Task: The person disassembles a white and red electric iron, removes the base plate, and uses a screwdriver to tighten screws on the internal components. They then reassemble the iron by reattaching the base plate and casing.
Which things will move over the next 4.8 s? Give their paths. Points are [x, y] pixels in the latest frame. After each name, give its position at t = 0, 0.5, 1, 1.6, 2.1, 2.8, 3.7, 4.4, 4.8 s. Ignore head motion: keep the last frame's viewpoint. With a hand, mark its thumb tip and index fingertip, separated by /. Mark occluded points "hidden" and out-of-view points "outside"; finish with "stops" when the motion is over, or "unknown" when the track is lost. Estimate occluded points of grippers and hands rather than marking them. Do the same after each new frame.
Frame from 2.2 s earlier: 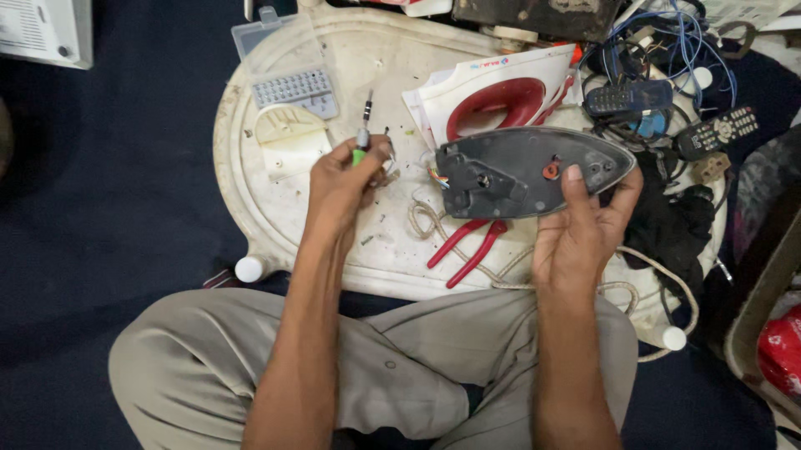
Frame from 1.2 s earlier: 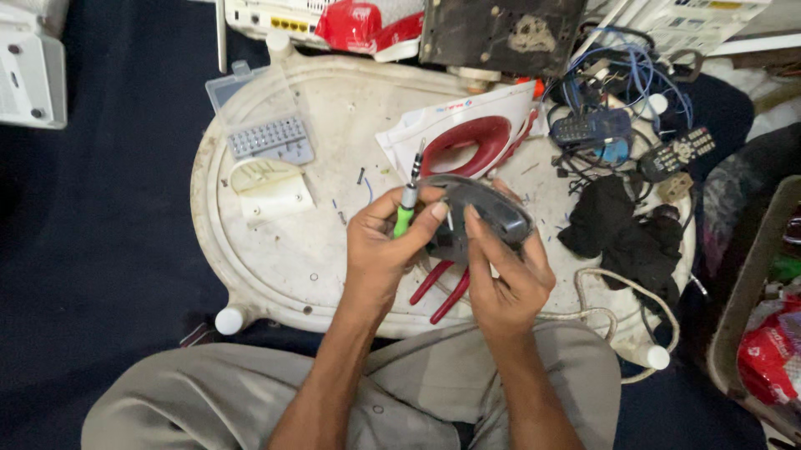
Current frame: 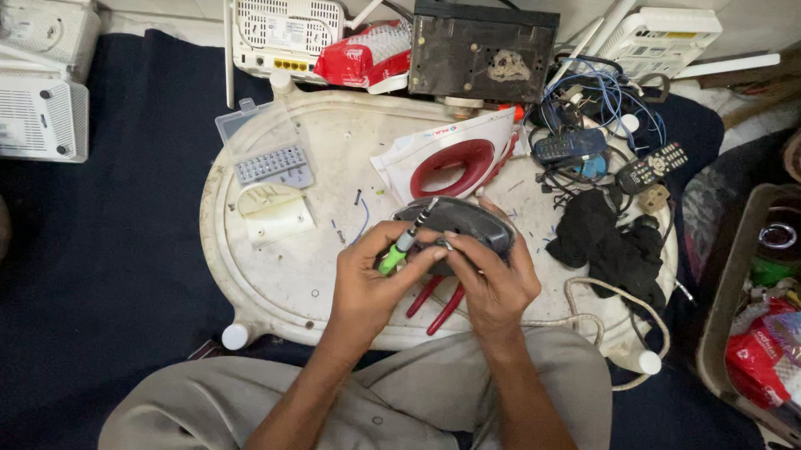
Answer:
dark grey iron base plate: [459, 230] [454, 231] [451, 232] [446, 233] [448, 232] [446, 230] [441, 230] stops
green-handled screwdriver: [407, 239] [401, 240] [406, 247] [403, 240] [394, 236] [419, 263] [447, 270] [396, 230] [396, 238]
small silver screw: [447, 245] [442, 244] [440, 246] [433, 243] [435, 243] hidden hidden [421, 251] [422, 255]
left hand: [436, 255]/[430, 238] [427, 253]/[425, 234] [425, 257]/[423, 237] [426, 255]/[417, 229] [417, 246]/[423, 230] [422, 277]/[429, 242] [418, 279]/[428, 252] [410, 246]/[410, 239] [411, 255]/[409, 242]
right hand: [443, 246]/[454, 231] [438, 249]/[453, 232] [435, 249]/[450, 233] [434, 248]/[447, 232] [429, 248]/[443, 230] [430, 252]/[445, 234] [435, 251]/[442, 232] [417, 262]/[433, 242] [418, 261]/[434, 245]

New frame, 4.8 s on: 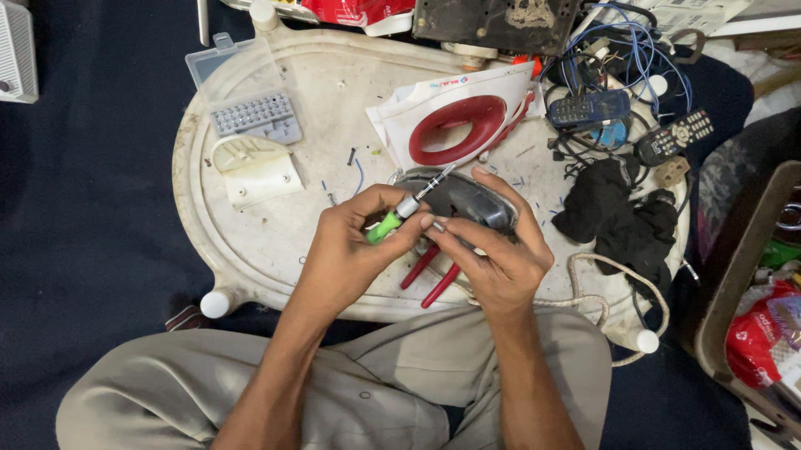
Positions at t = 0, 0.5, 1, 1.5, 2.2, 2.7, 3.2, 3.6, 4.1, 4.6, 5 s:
green-handled screwdriver: [408, 206] [404, 205] [399, 208] [410, 213] [389, 204] [391, 207] [390, 202] [432, 208] [446, 207] [448, 208] [464, 217]
small silver screw: [437, 226] [432, 225] [430, 218] [436, 216] [420, 208] [431, 221] [434, 208] [472, 215] hidden hidden hidden
left hand: [424, 226]/[422, 212] [418, 225]/[416, 211] [430, 243]/[420, 207] [434, 234]/[420, 212] [422, 227]/[412, 201] [411, 224]/[421, 210] [410, 214]/[428, 199] [458, 225]/[465, 212] [473, 225]/[481, 209] [473, 220]/[463, 199] [474, 223]/[467, 202]
right hand: [431, 233]/[451, 216] [427, 235]/[442, 213] [433, 232]/[447, 212] [439, 226]/[450, 211] [458, 212]/[462, 192] [459, 207]/[529, 157] [460, 212]/[508, 167] [468, 219]/[503, 179] [465, 216]/[493, 174] stops

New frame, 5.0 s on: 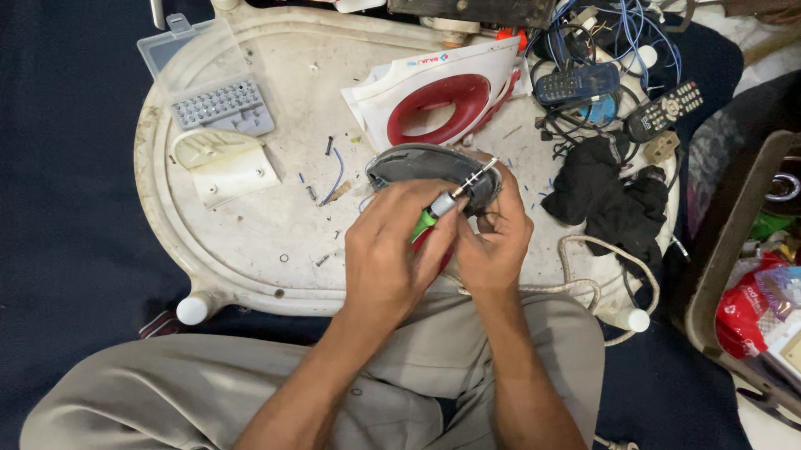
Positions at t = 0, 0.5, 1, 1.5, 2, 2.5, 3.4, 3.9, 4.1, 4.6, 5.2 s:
dark grey iron base plate: [436, 175] [434, 175] [436, 173] [436, 176] [443, 178] [432, 179] [433, 176] [448, 167] [449, 169] [456, 179] [451, 173]
green-handled screwdriver: [443, 204] [434, 200] [426, 195] [437, 203] [402, 193] [372, 183] [388, 188] [408, 182] [413, 181] [419, 181] [399, 172]
small silver screw: hidden hidden hidden hidden [432, 192] [413, 175] [431, 202] [447, 196] [452, 202] [450, 198] [438, 196]
left hand: [454, 210]/[445, 188] [456, 214]/[434, 183] [458, 215]/[436, 181] [461, 214]/[440, 185] [431, 206]/[419, 180] [403, 194]/[389, 174] [414, 203]/[413, 202] [423, 202]/[431, 201] [425, 201]/[433, 204] [433, 196]/[435, 203] [426, 195]/[427, 191]
right hand: [450, 203]/[479, 154] [449, 200]/[472, 156] [454, 194]/[472, 155] [452, 200]/[466, 155] [440, 186]/[468, 146] [432, 185]/[428, 162] [427, 213]/[432, 190] [444, 210]/[452, 188] stops

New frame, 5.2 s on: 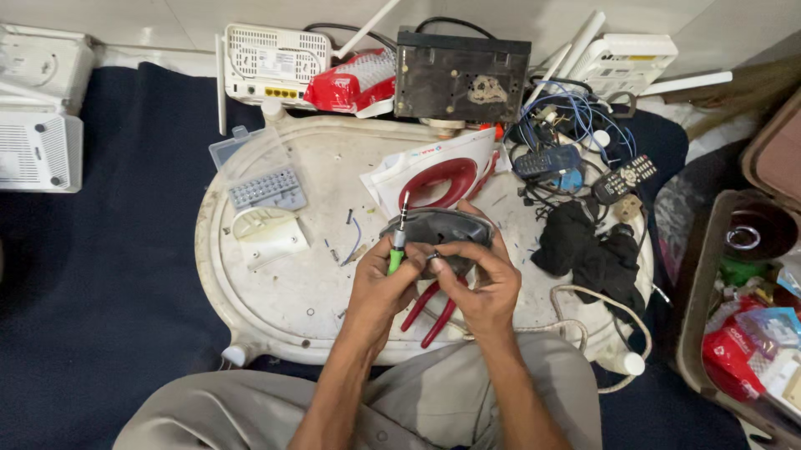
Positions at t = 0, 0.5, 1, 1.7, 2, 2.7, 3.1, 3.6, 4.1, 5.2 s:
green-handled screwdriver: [399, 238] [388, 240] [391, 245] [389, 250] [378, 243] [416, 249] [416, 244] [425, 246] [424, 246] [431, 250]
left hand: [421, 254]/[422, 252] [409, 268]/[412, 256] [413, 264]/[411, 261] [415, 261]/[412, 253] [406, 249]/[404, 245] [438, 258]/[437, 245] [439, 252]/[433, 238] [437, 254]/[421, 237] [437, 256]/[419, 238] [435, 261]/[426, 240]
right hand: [437, 265]/[441, 248] [435, 265]/[444, 244] [429, 262]/[438, 244] [419, 263]/[428, 248] [431, 252]/[462, 219] [437, 251]/[451, 216] [439, 254]/[448, 219] [435, 250]/[443, 216] [437, 253]/[444, 217] [438, 256]/[447, 216]

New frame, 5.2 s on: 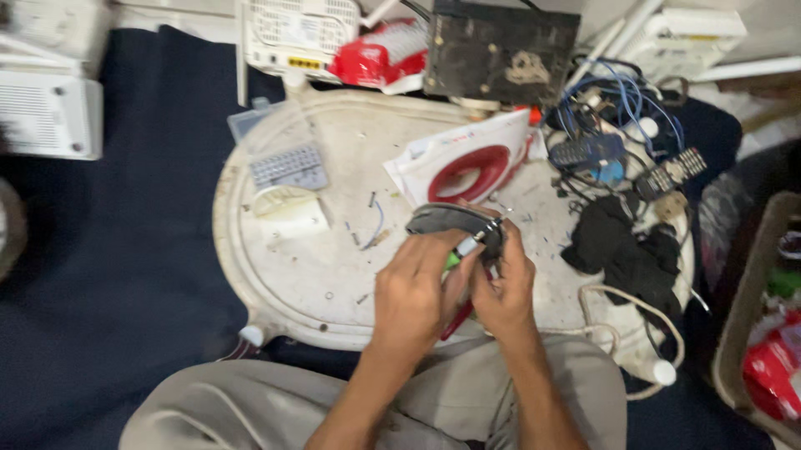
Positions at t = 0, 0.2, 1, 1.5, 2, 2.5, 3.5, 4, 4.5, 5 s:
dark grey iron base plate: [458, 229] [479, 242] [591, 325] [606, 332] [599, 318] [502, 269] [457, 259] [456, 260] [459, 258] [460, 268]
green-handled screwdriver: [467, 246] [490, 264] [637, 366] [646, 361] [636, 346] [528, 298] [475, 297] [477, 293] [481, 294] [465, 299]
left hand: [471, 258]/[463, 235] [499, 278]/[483, 257] [640, 383]/[625, 356] [657, 382]/[629, 354] [644, 369]/[629, 338] [540, 313]/[518, 290] [472, 313]/[459, 285] [477, 310]/[464, 281] [475, 312]/[467, 286] [481, 309]/[460, 291]
right hand: [468, 250]/[482, 208] [494, 264]/[508, 228] [607, 352]/[625, 350] [624, 356]/[650, 345] [617, 339]/[642, 331] [522, 293]/[543, 271] [467, 282]/[484, 245] [464, 282]/[487, 248] [477, 279]/[489, 247] [469, 293]/[492, 249]

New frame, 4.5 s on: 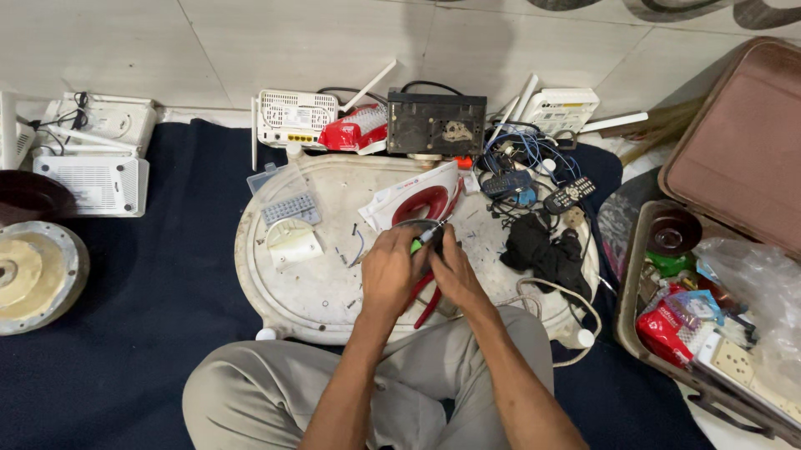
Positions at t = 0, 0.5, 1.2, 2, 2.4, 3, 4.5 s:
green-handled screwdriver: [425, 236] [416, 238] [415, 233] [410, 234] [410, 241] [409, 265] [409, 264]
left hand: [423, 247]/[417, 232] [425, 242]/[413, 235] [424, 239]/[412, 235] [419, 241]/[417, 235] [417, 250]/[411, 241] [409, 276]/[404, 257] [410, 271]/[406, 257]

